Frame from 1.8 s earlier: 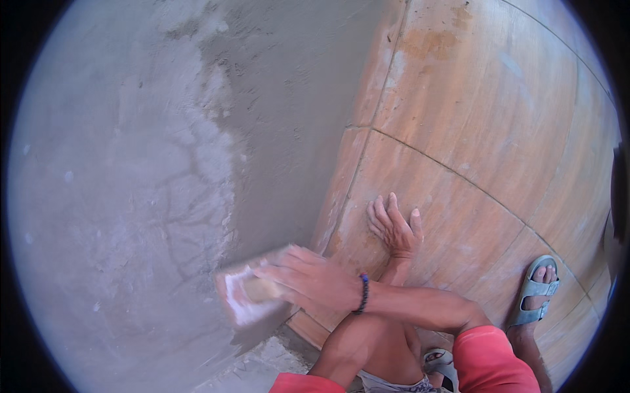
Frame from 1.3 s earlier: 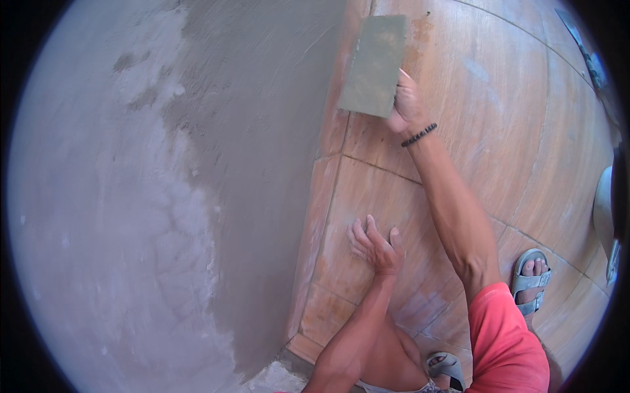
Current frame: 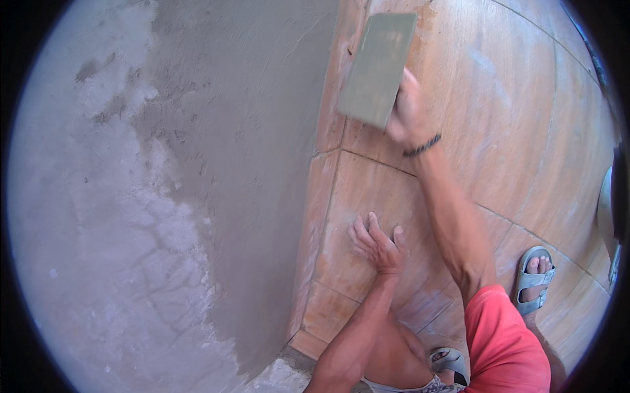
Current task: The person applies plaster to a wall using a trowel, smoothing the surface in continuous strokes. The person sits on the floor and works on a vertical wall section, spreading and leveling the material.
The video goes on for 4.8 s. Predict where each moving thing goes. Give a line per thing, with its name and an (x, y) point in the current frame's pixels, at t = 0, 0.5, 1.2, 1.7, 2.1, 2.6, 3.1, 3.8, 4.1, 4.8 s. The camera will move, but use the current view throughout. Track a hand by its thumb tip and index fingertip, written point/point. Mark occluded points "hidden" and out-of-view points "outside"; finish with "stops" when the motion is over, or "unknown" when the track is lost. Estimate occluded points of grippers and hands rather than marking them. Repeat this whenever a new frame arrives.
rectangular wooden plastering trowel: (377, 70) (354, 49) (372, 34) (233, 301) (323, 174) (206, 322) (271, 172) (401, 82) (366, 8) outside
left hand: (400, 226)/(369, 215) (401, 227)/(371, 215) (401, 224)/(371, 213) (401, 224)/(369, 212) (398, 227)/(367, 218) (398, 226)/(369, 214) (400, 225)/(372, 214) (416, 182)/(391, 163) (427, 154)/(399, 137) (428, 157)/(401, 140)
right hand: (391, 62)/(371, 55) (369, 31)/(350, 27) (368, 23)/(369, 15) (269, 303)/(243, 279) (349, 170)/(320, 147) (237, 308)/(227, 277) (287, 197)/(286, 160) (418, 74)/(396, 66) outside outside

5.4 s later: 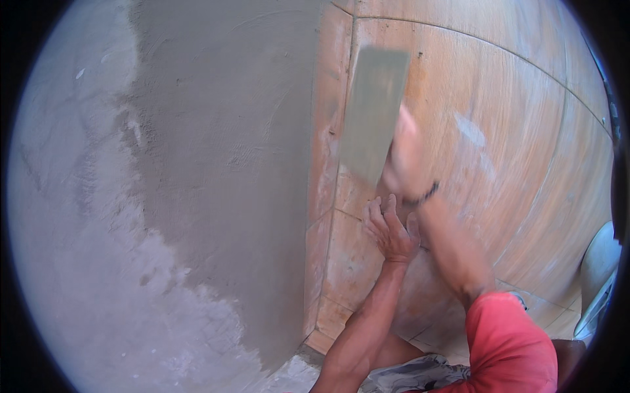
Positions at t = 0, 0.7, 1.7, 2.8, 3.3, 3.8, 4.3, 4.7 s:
rectangular wooden plastering trowel: (374, 113) (340, 32) (364, 42) (337, 74) (248, 308) (268, 206) (405, 37) (363, 0)
right hand: (388, 105)/(369, 98) (356, 14)/(334, 16) (380, 32)/(360, 29) (330, 71)/(341, 44) (275, 292)/(263, 260) (282, 247)/(285, 201) (418, 35)/(392, 28) outside

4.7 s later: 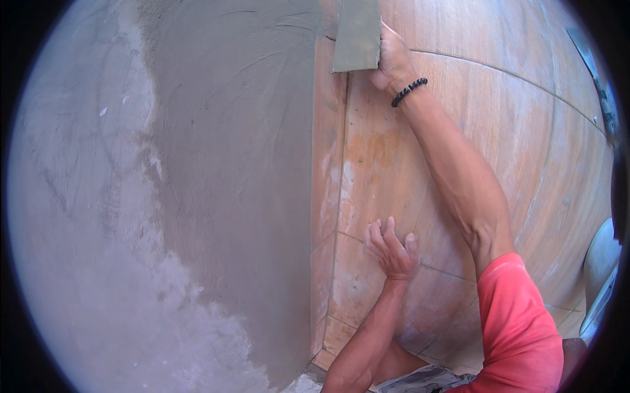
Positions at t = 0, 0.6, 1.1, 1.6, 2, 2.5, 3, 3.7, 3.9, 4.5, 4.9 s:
rectangular wooden plastering trowel: (357, 31) (339, 36) (360, 115) (347, 9) (329, 11) (336, 21) (235, 274) (272, 109) (262, 310) (339, 55) (203, 134)
right hand: (368, 17)/(350, 15) (353, 14)/(337, 17) (372, 104)/(355, 95) outside outside (334, 7)/(339, 7) (262, 257)/(245, 209) (283, 119)/(291, 78) (293, 305)/(270, 277) (358, 42)/(334, 41) (233, 136)/(257, 89)

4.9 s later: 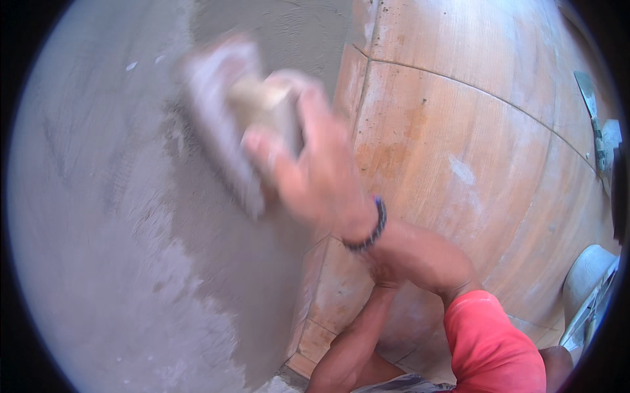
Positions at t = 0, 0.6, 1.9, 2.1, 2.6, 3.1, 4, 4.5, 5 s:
rectangular wooden plastering trowel: (236, 116) (212, 129) (368, 186) (365, 149) (213, 261) (251, 184) (353, 121) (239, 173) (378, 35)
left hand: (410, 246)/(389, 229) (405, 245)/(384, 230) (408, 243)/(388, 227) (409, 241)/(388, 224) (407, 242)/(386, 226) (407, 241)/(386, 224) (405, 243)/(384, 228) (408, 241)/(389, 226) (416, 235)/(396, 219)
right hand: (270, 124)/(297, 84) (255, 167)/(256, 113) (367, 200)/(350, 177) (383, 145)/(363, 133) (253, 263)/(252, 210) (273, 228)/(274, 184) (353, 125)/(362, 104) (267, 194)/(264, 146) (379, 34)/(383, 22)

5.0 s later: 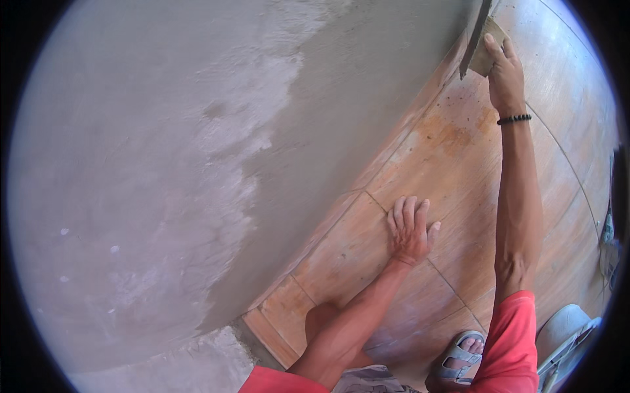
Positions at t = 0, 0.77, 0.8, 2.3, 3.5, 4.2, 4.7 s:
rectangular wooden plastering trowel: (480, 37) (425, 209) (438, 198) (493, 17) (489, 49) (489, 42) (483, 34)
left hand: (436, 225)/(424, 201) (424, 218)/(411, 200) (423, 218)/(410, 199) (475, 158)/(466, 132) (467, 160)/(459, 138) (462, 158)/(465, 135) (471, 163)/(463, 137)
right hand: (486, 37)/(486, 31) (435, 225)/(408, 207) (448, 213)/(423, 199) (502, 20)/(491, 13) (502, 55)/(486, 43) (504, 45)/(487, 41) (497, 34)/(482, 25)

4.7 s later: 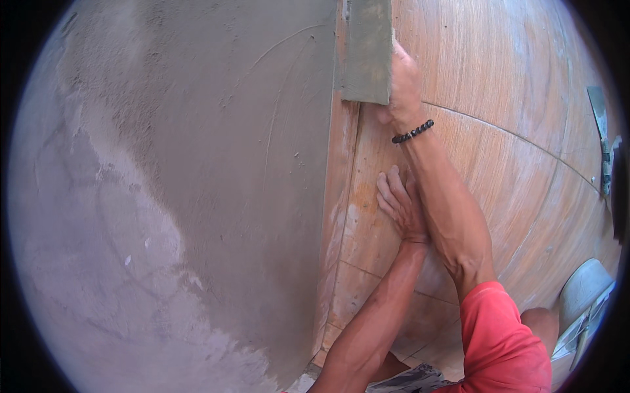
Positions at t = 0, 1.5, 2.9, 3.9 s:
rectangular wooden plastering trowel: (368, 49) (375, 10) outside (278, 245)
left hand: (426, 186)/(406, 168) (430, 189)/(397, 170) (442, 183)/(410, 163) (436, 183)/(406, 164)
right hand: (384, 38)/(364, 34) (388, 1)/outside outside (319, 255)/(296, 222)

